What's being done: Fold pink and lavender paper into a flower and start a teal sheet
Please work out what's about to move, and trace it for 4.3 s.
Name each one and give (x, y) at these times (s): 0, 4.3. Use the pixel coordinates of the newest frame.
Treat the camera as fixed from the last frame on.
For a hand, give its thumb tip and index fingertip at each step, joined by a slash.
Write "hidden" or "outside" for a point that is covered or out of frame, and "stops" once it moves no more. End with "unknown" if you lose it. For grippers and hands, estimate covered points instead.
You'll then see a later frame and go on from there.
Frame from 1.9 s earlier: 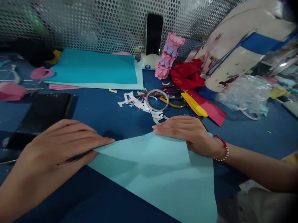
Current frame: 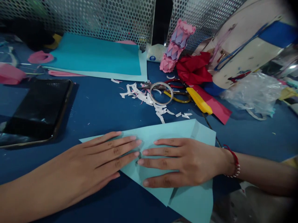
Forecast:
light teal paper sheet: (165, 164) (142, 162)
right hand: (165, 184)/(145, 185) (85, 139)/(103, 137)

